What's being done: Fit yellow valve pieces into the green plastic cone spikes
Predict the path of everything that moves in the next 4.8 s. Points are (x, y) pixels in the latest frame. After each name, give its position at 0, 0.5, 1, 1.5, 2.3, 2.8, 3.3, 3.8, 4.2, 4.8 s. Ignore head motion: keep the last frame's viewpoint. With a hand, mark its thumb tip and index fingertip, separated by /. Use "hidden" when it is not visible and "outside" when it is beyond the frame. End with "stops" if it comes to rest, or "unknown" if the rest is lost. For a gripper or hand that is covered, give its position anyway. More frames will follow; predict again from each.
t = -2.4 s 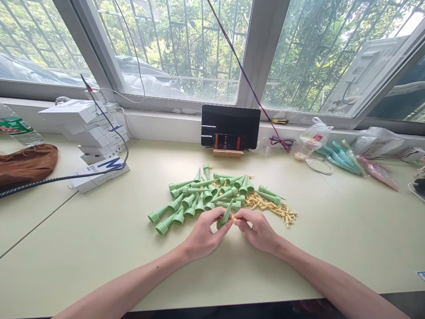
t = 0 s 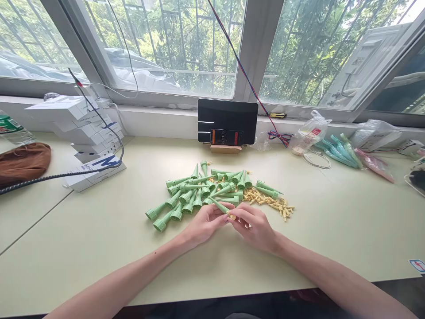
green cone spike with yellow valve: (222, 208) (223, 209) (224, 209) (226, 216) (256, 183) (271, 171) (267, 174) stops
left hand: (232, 217)/(237, 208) (233, 220)/(239, 209) (234, 220)/(238, 211) (230, 220)/(232, 224) (228, 221)/(232, 215) (228, 224)/(228, 232) (229, 226)/(227, 235) (229, 226)/(225, 237) (230, 227)/(226, 236) (222, 220)/(229, 227)
right hand: (233, 220)/(228, 219) (233, 222)/(228, 221) (234, 222)/(228, 221) (234, 216)/(230, 206) (259, 176)/(260, 181) (270, 167)/(271, 172) (267, 170)/(270, 176) (267, 169)/(271, 175) (274, 165)/(277, 166) (234, 202)/(234, 201)

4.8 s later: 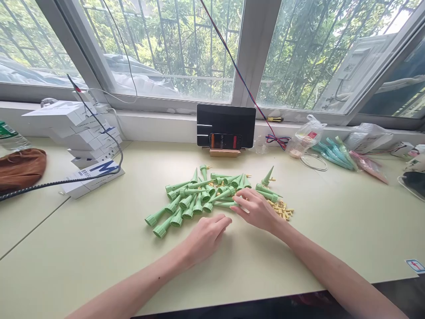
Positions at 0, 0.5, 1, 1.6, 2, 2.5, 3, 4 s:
green plastic cone spike: (228, 205) (228, 209) (233, 213) (225, 217) (222, 216) (230, 217) (233, 212) (227, 205)
left hand: (222, 225)/(230, 231) (218, 226)/(230, 229) (227, 222)/(227, 230) (225, 210)/(226, 223) (226, 206)/(230, 213) (230, 211)/(237, 208) (236, 222)/(239, 207) (234, 218)/(236, 214)
right hand: (234, 206)/(234, 204) (232, 213)/(233, 213) (238, 216)/(239, 221) (226, 237)/(226, 216) (228, 225)/(222, 208) (237, 210)/(224, 198) (238, 209)/(226, 195) (247, 199)/(247, 198)

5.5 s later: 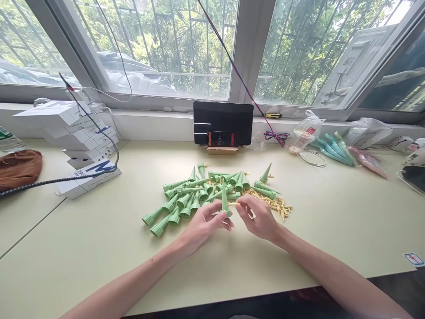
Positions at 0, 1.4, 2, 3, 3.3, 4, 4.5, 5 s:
left hand: (230, 212)/(236, 204) (228, 210)/(236, 202) (229, 213)/(231, 205) (230, 214)/(230, 209) stops
right hand: (239, 207)/(238, 209) (238, 206)/(238, 210) (236, 207)/(237, 212) (236, 205)/(236, 211) (234, 207)/(234, 209) (236, 207)/(243, 218) (235, 206)/(232, 205) (236, 206)/(235, 208)

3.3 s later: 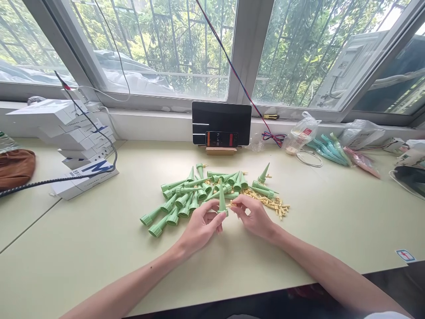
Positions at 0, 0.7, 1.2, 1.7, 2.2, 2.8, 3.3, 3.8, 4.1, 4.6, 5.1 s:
right hand: (233, 207)/(233, 209) (234, 207)/(241, 218) (234, 206)/(231, 205) (234, 205)/(233, 208) (236, 205)/(237, 214) (236, 205)/(242, 218) (233, 206)/(229, 199) (233, 209)/(226, 207) (232, 210)/(230, 214) (233, 208)/(236, 219) (231, 208)/(229, 206)

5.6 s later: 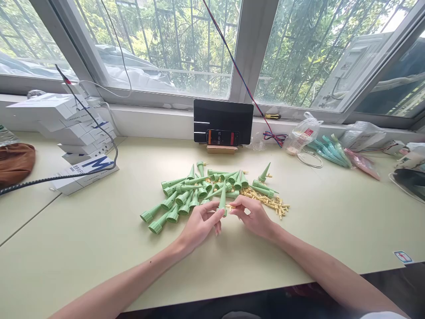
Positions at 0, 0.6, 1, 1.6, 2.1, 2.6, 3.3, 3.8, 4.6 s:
green plastic cone spike: (223, 200) (227, 208) (227, 210) (224, 206) (224, 205) (223, 205) (225, 205) (224, 206) (229, 211)
left hand: (228, 210)/(231, 207) (228, 219)/(234, 207) (226, 218)/(234, 208) (223, 213)/(230, 201) (226, 216)/(229, 208) (228, 215)/(231, 217) (225, 207)/(222, 229) (228, 210)/(231, 219) (226, 216)/(235, 206)
right hand: (231, 209)/(232, 210) (234, 206)/(241, 217) (231, 204)/(237, 217) (229, 206)/(231, 219) (230, 207)/(234, 220) (230, 209)/(241, 218) (232, 210)/(229, 215) (234, 210)/(236, 220) (232, 205)/(240, 221)

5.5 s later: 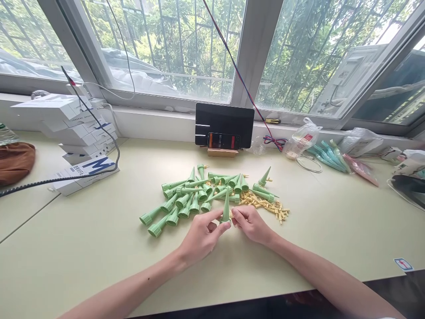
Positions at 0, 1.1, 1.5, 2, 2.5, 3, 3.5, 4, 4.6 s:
left hand: (231, 222)/(233, 222) (232, 223)/(236, 227) (228, 224)/(236, 217) (227, 224)/(235, 223) (230, 221)/(232, 234) (229, 225)/(234, 223) (229, 226)/(233, 226) (232, 224)/(235, 231) (230, 225)/(235, 222)

